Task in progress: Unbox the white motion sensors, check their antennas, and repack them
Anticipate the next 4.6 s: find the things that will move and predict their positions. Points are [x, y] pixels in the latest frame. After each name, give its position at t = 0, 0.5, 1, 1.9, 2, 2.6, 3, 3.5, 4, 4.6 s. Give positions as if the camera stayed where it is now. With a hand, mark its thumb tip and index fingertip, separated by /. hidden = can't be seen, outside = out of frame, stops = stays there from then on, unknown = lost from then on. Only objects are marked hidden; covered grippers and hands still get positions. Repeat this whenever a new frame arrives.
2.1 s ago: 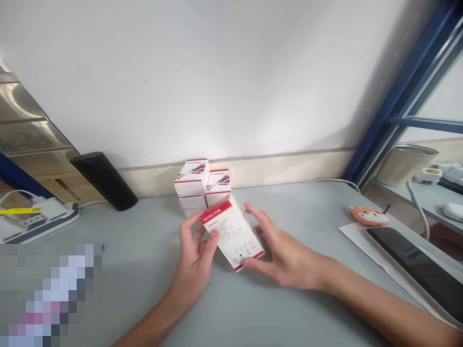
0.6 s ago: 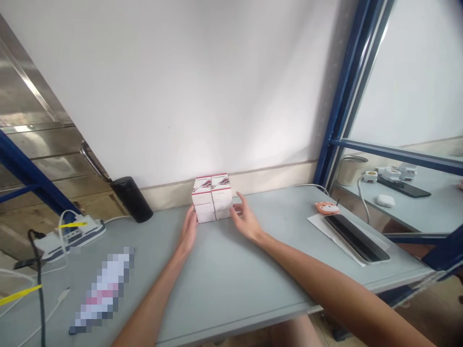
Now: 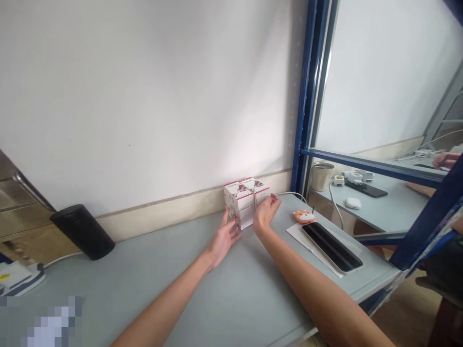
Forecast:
white and red sensor box: [256, 189] [272, 184] stops
white and red sensor box: [238, 195] [255, 189] [252, 190] [248, 189] [247, 188] [195, 231] [211, 231] [210, 239] [202, 233] [196, 233]
white and red sensor box: [242, 211] [258, 204] [255, 205] [237, 207] stops
white and red sensor box: [263, 202] [278, 198] [274, 199] [278, 202] stops
white and red sensor box: [245, 222] [260, 214] [257, 213] [233, 217] stops
left hand: [236, 219]/[229, 206] [252, 219]/[250, 203] [251, 204]/[244, 196] [215, 234]/[216, 227] [211, 239]/[214, 231] [197, 226]/[188, 217] [213, 245]/[201, 219] [207, 242]/[211, 230] [205, 242]/[197, 224] [200, 241]/[186, 222]
right hand: [271, 199]/[270, 195] [287, 196]/[285, 189] [282, 196]/[279, 190] [247, 199]/[244, 190] [246, 200]/[241, 193] [205, 232]/[205, 217] [220, 212]/[216, 222] [217, 213]/[216, 212] [223, 229]/[209, 232] [199, 241]/[196, 232]

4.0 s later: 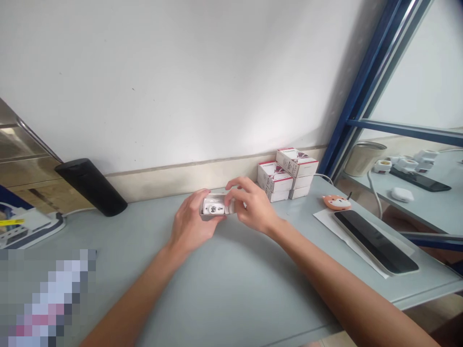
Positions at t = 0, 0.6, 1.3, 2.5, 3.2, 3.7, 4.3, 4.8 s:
white motion sensor: hidden hidden hidden [222, 205] [218, 199] [215, 194] [214, 198] [221, 197]
small white mounting bracket: [214, 207] [206, 206] [210, 208] hidden hidden [241, 210] stops
tiny white mounting piece: hidden hidden hidden hidden hidden [233, 185] [251, 201] hidden
left hand: [219, 213]/[211, 194] [213, 212]/[199, 190] [218, 212]/[203, 192] [221, 212]/[216, 195] [206, 206]/[215, 194] [207, 204]/[212, 191] [206, 207]/[210, 194] [206, 210]/[219, 202]
right hand: [241, 202]/[226, 204] [214, 212]/[210, 202] [222, 213]/[206, 211] [243, 187]/[234, 183] [236, 200]/[222, 201] [242, 186]/[236, 185] [257, 196]/[250, 196] [228, 198]/[225, 198]

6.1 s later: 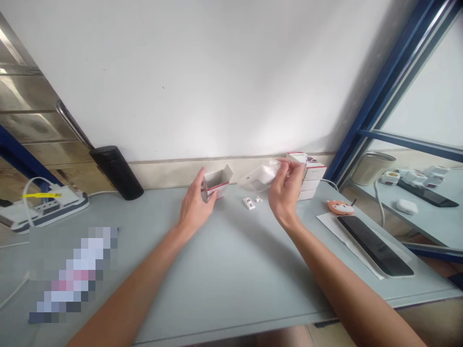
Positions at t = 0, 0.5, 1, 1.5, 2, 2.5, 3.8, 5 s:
white and red sensor box: [216, 183] [207, 184] [221, 182] [218, 183] [199, 181] stops
white motion sensor: [266, 174] [252, 186] [244, 193] [241, 196] [243, 193] [249, 187] [229, 200] [239, 203]
clear plastic bag: [259, 177] [256, 189] [248, 197] [244, 200] [247, 197] [253, 190] [266, 178] [247, 193]
left hand: [215, 192]/[203, 168] [208, 188]/[189, 164] [222, 195]/[221, 180] [221, 195]/[208, 176] [210, 193]/[193, 188] [223, 193]/[217, 196] [234, 202]/[236, 197] [230, 197]/[243, 200]
right hand: [285, 165]/[280, 165] [266, 172]/[264, 174] [260, 173]/[260, 179] [256, 177]/[257, 184] [258, 175]/[259, 181] [271, 168]/[269, 174] [272, 171]/[274, 172] [249, 175]/[240, 187]

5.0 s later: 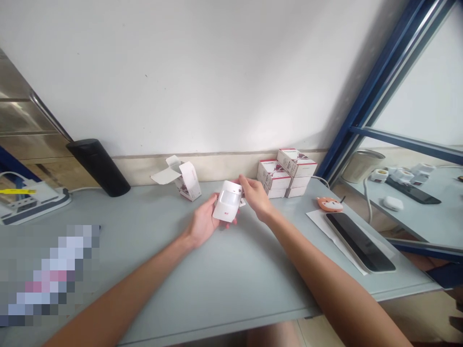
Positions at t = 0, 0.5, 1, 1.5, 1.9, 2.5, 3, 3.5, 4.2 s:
white motion sensor: [228, 201] [229, 217] [225, 213] [230, 214] [227, 216] [216, 210] [212, 207] [206, 193] [206, 192]
left hand: [219, 195]/[232, 198] [227, 202]/[236, 223] [221, 201]/[231, 220] [221, 207]/[233, 215] [219, 210]/[231, 209] [213, 197]/[229, 205] [210, 196]/[219, 201] [197, 192]/[211, 187] [198, 192]/[210, 188]
right hand: [239, 172]/[230, 185] [308, 148]/[292, 154] [324, 143]/[303, 152] [366, 149]/[329, 152] [343, 149]/[313, 157] [252, 172]/[235, 179] [230, 193]/[215, 192] [230, 196]/[226, 188] [228, 207]/[223, 196]

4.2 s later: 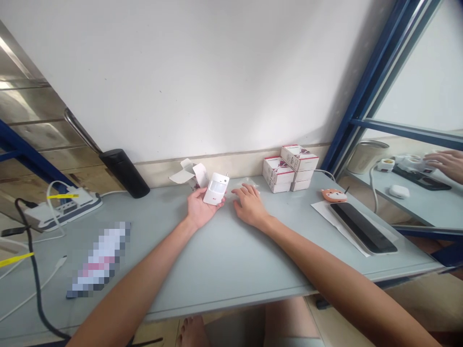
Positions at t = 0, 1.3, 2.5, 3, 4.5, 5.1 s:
white motion sensor: [216, 189] [228, 194] [227, 192] [228, 194] [230, 187] [231, 189]
clear plastic bag: [243, 184] [245, 179] [236, 177] [239, 172] [232, 178] [233, 185]
left hand: [209, 189]/[220, 185] [223, 193]/[227, 188] [224, 192]/[226, 180] [227, 194]/[228, 184] [229, 196]/[227, 184] [235, 201]/[231, 193]
right hand: [237, 201]/[232, 192] [252, 180]/[248, 178] [242, 182]/[239, 179] [240, 181]/[238, 184] [235, 194]/[237, 195] [235, 207]/[239, 199]

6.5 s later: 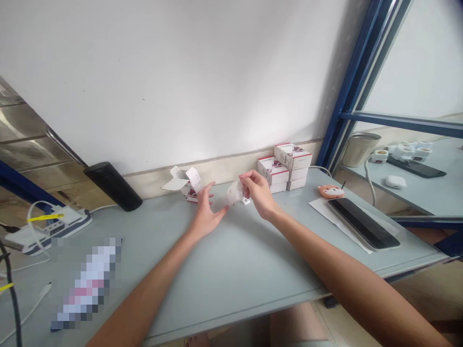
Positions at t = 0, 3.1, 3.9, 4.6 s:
white and red sensor box: [192, 185] [204, 194] [211, 194] [203, 189]
white motion sensor: [235, 192] [244, 173] [220, 185] [208, 182]
clear plastic bag: [234, 193] [239, 175] [220, 183] [209, 180]
left hand: [228, 206]/[214, 184] [208, 197]/[199, 180] [214, 202]/[209, 182] [213, 199]/[205, 184]
right hand: [241, 180]/[243, 179] [228, 189]/[254, 152] [222, 201]/[222, 172] [238, 190]/[235, 184]

